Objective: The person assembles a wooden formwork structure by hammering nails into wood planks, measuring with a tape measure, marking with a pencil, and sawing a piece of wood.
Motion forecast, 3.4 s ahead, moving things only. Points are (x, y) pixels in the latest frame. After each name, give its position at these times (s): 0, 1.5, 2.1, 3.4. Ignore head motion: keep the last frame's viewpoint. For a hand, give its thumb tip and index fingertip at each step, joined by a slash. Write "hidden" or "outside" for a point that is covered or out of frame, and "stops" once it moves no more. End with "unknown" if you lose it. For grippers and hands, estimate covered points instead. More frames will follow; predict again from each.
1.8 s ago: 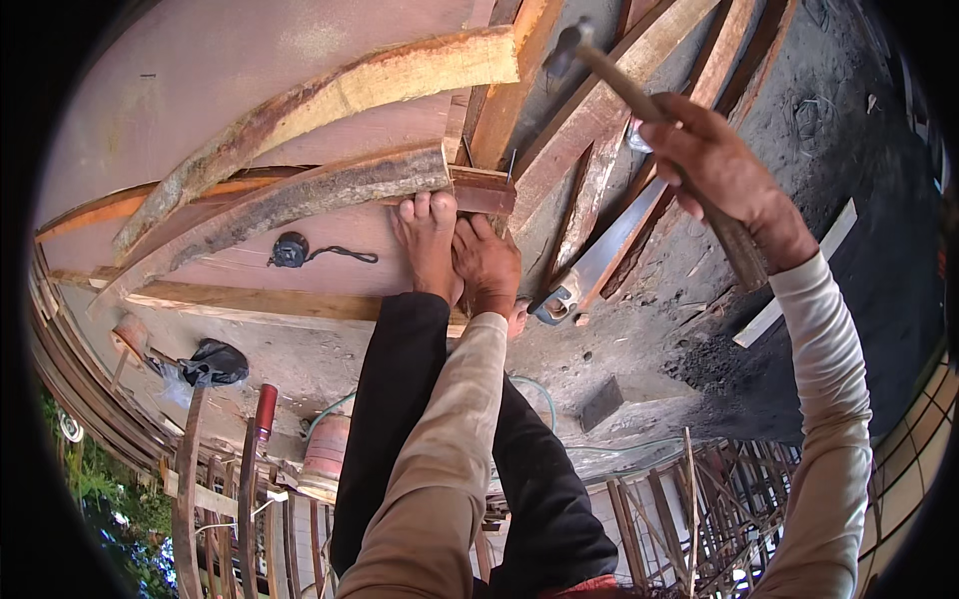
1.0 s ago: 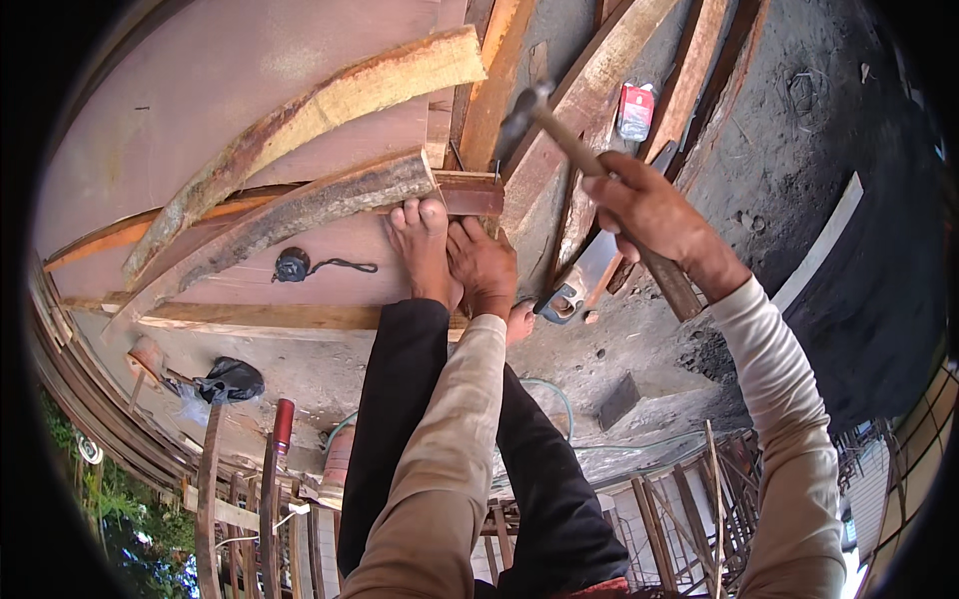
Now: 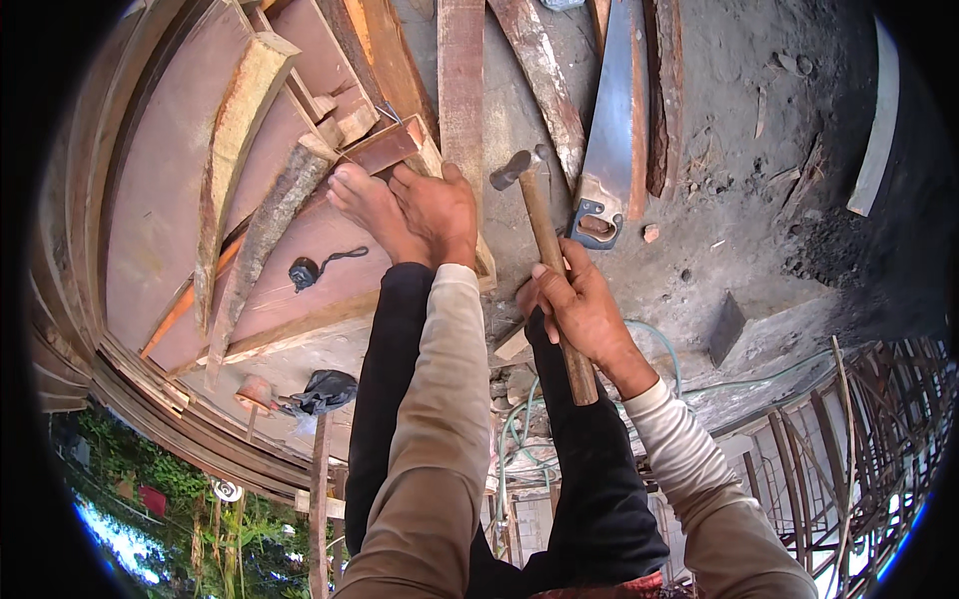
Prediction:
hammer with wooden handle: (545, 247) (417, 58) outside (459, 64)
left hand: (449, 167)/(410, 173) (470, 172)/(439, 178) (469, 163)/(436, 168) (472, 172)/(439, 174)
right hand: (536, 269)/(540, 265) (395, 72)/(436, 71) outside (499, 61)/(499, 49)

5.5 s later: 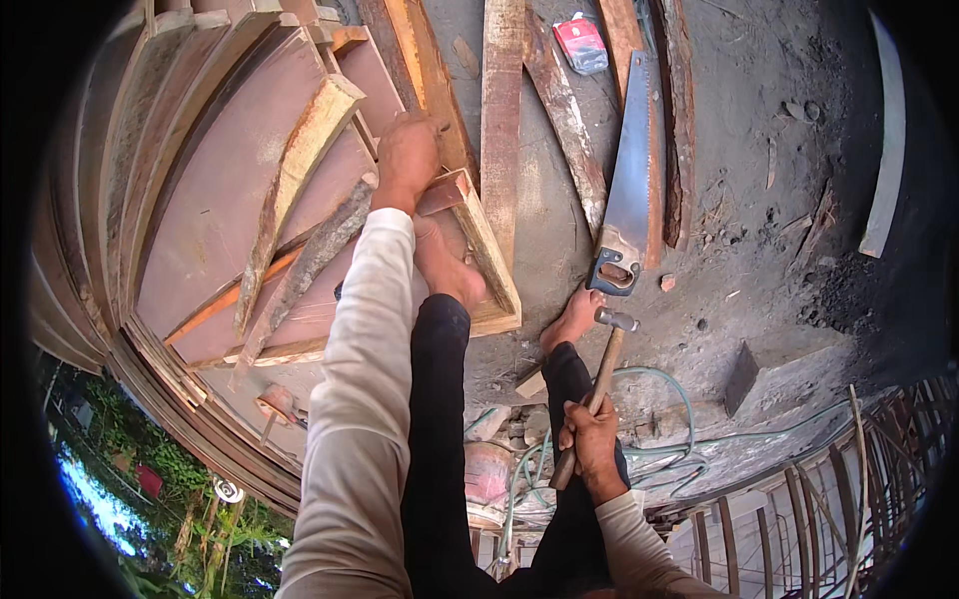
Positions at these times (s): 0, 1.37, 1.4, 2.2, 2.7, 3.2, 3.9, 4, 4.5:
hammer with wooden handle: (599, 386) (586, 375) (585, 377) (542, 430) (479, 417) (474, 397) (499, 395) (502, 410) (485, 402)
steel nail: hidden (421, 251) (432, 264) (500, 347) (514, 318) (511, 313) (512, 306) (511, 306) (515, 314)
left hand: (433, 140)/(438, 129) (407, 260)/(402, 247) (415, 277)/(412, 263) (495, 345)/(494, 348) (504, 291)/(503, 286) (502, 277)/(502, 276) (501, 270)/(501, 267) (502, 271)/(502, 269) (488, 278)/(505, 257)
right hand: (569, 400)/(584, 402) (565, 388)/(571, 392) (566, 389)/(570, 392) (538, 432)/(533, 425) (473, 421)/(466, 408) (469, 402)/(458, 393) (496, 398)/(482, 390) (500, 401)/(488, 391) (483, 401)/(472, 393)

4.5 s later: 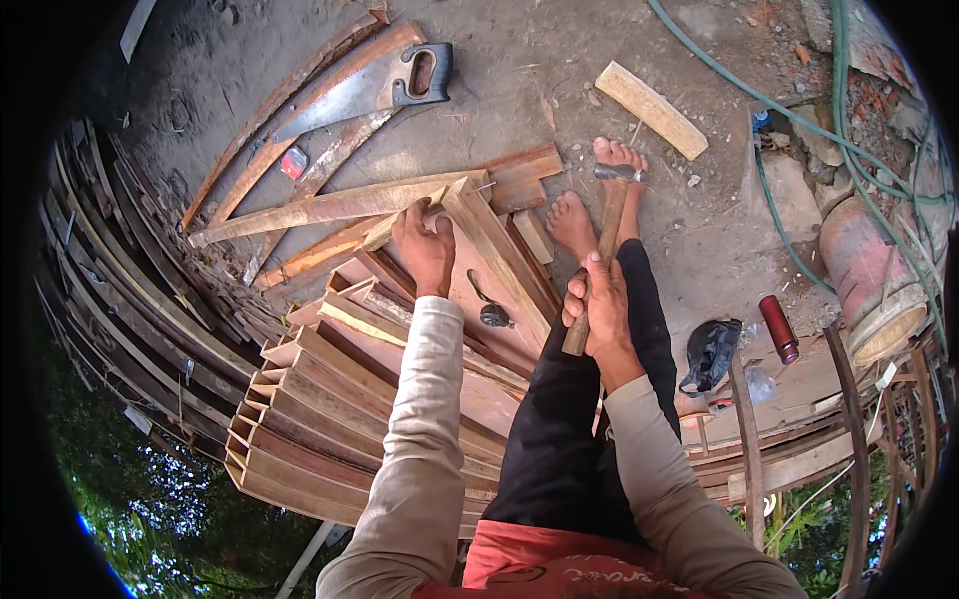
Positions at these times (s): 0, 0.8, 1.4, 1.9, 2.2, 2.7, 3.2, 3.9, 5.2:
hammer with wooden handle: (607, 244) (552, 233) (578, 232) (656, 247) (605, 213) (601, 253) (509, 256) (503, 256) (498, 269)
right hand: (588, 253)/(583, 258) (543, 254)/(543, 249) (568, 244)/(568, 250) (607, 244)/(598, 252) (576, 241)/(573, 250) (546, 260)/(547, 270) (511, 269)/(515, 279) (505, 278)/(509, 286) (494, 283)/(503, 294)

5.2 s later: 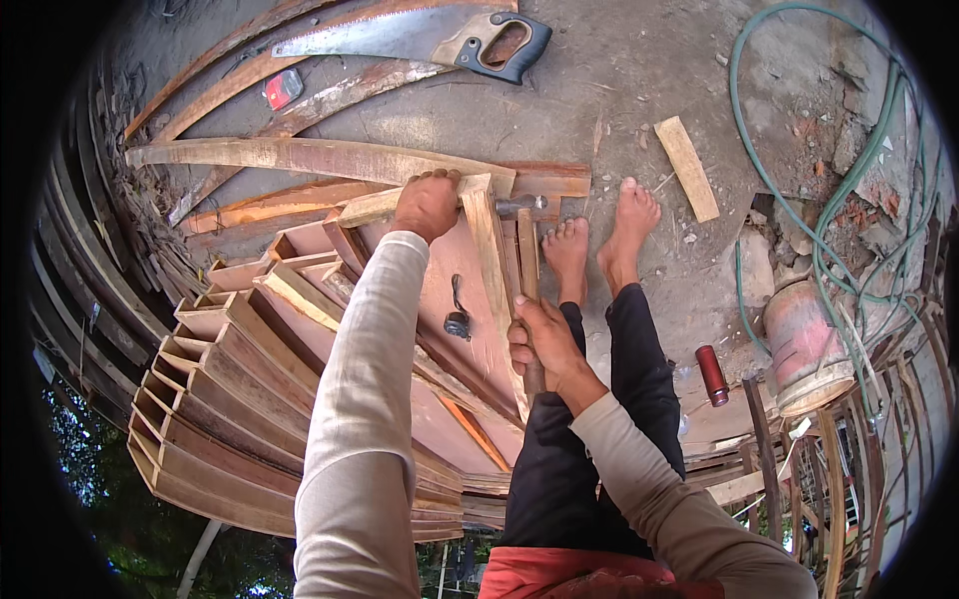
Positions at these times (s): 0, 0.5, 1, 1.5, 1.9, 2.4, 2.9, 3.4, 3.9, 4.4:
hammer with wooden handle: (529, 282) (642, 268) (528, 275) (599, 260) (601, 117) outside (548, 41) (502, 198) (447, 234) (465, 259)
hand saw: (420, 36) (420, 36) (420, 36) (420, 36) (420, 36) (427, 30) (368, 139) (377, 275) (372, 298) (367, 293)
left hand: (450, 200)/(452, 177) (455, 202)/(455, 177) (448, 198)/(453, 181) (456, 194)/(460, 179) (461, 198)/(462, 180) (475, 192)/(476, 182) (468, 182)/(455, 160) (507, 371)/(478, 383) (515, 359)/(520, 355) (514, 358)/(517, 357)
right hand: (524, 296)/(526, 310) (598, 274)/(585, 288) (525, 288)/(527, 304) (542, 273)/(540, 294) (583, 166)/(598, 151) (539, 16)/outside (544, 108)/(548, 81) (506, 236)/(511, 216) (490, 259)/(492, 245) (497, 281)/(503, 262)

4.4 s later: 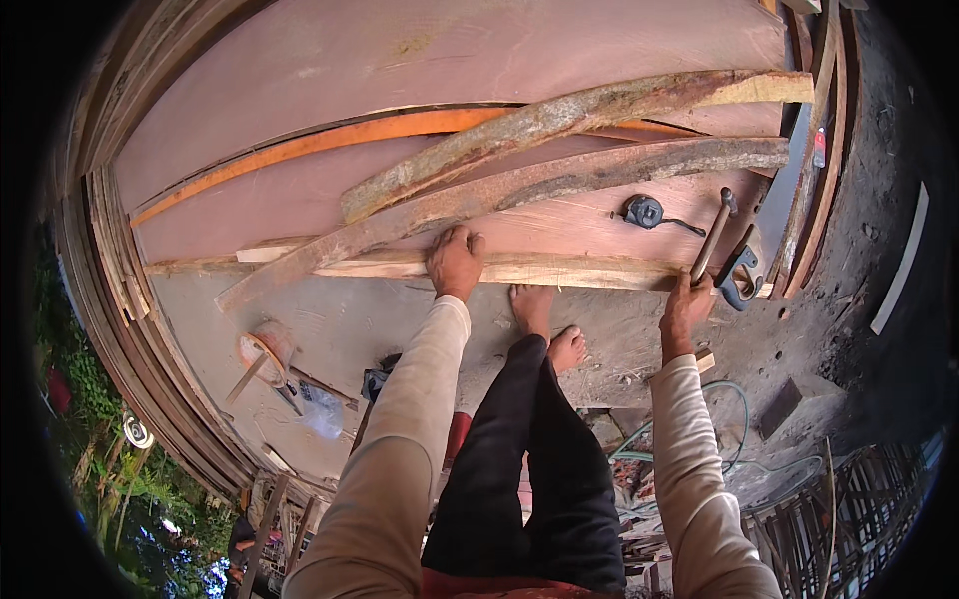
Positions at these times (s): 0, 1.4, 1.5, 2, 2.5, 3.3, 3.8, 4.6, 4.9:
hammer with wooden handle: (709, 244) (692, 247) (684, 245) (686, 248) (677, 140) hidden hidden outside outside
hand saw: (775, 210) (775, 210) (775, 210) (775, 210) (775, 210) (775, 210) (775, 210) (756, 219) (770, 251)
curved plank with grey bark: (502, 192) (543, 177) (537, 177) (478, 67) (495, 96) (402, 57) (440, 11) stops
curved yellow plank: (562, 117) (562, 117) (562, 117) (562, 117) (562, 117) (558, 113) (559, 78) (572, 111) (572, 111)
left hand: (481, 236)/(471, 236) (465, 228)/(449, 186) (460, 226)/(445, 186) (414, 150)/(394, 98) (406, 177)/(370, 135) (369, 91)/(352, 51) (409, 183)/(381, 149) (626, 265)/(638, 218) (637, 241)/(651, 201)
right hand: (684, 268)/(695, 273) (665, 268)/(688, 254) (657, 268)/(677, 254) (661, 269)/(670, 259) (686, 197)/(692, 164) (613, 118)/(599, 82) (607, 92)/(606, 50) (753, 249)/(758, 255) (776, 273)/(779, 283)

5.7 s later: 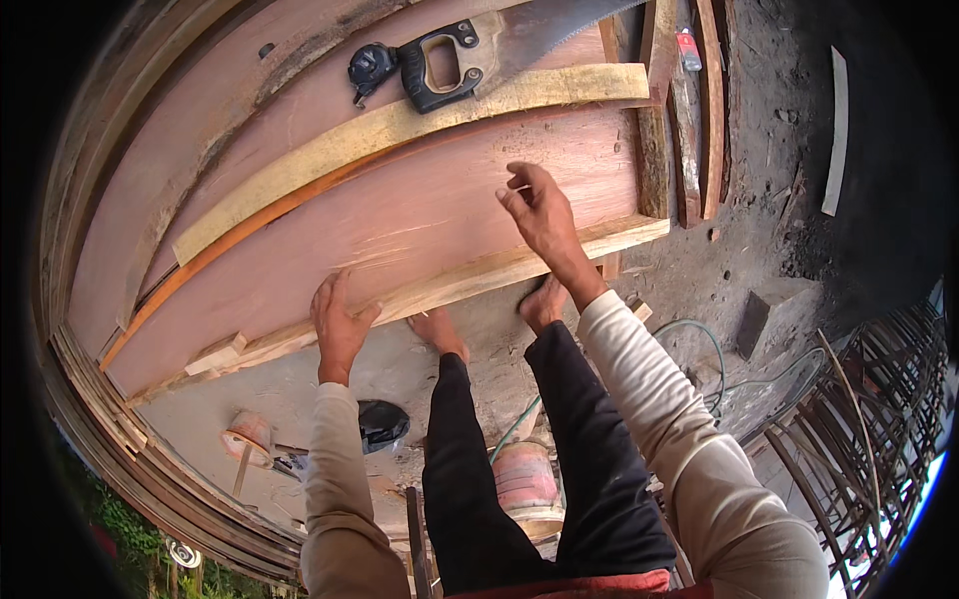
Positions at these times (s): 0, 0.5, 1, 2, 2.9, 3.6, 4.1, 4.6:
curved plywood formwork panel: (390, 232) (398, 227) (476, 216) (483, 232) (568, 195) (680, 190) (644, 171) (570, 221)
left hand: (367, 300)/(345, 264) (319, 344)/(309, 317) (483, 297)/(478, 279) (337, 246)/(325, 212) (364, 217)/(352, 191) (518, 168)/(509, 139) (642, 208)/(630, 190) (520, 396)/(509, 389)
right hand: (504, 196)/(517, 168) (462, 290)/(453, 276) (651, 246)/(638, 226) (576, 263)/(583, 267) (585, 249)/(582, 245) (709, 230)/(696, 229) (734, 229)/(725, 236) (531, 152)/(526, 129)

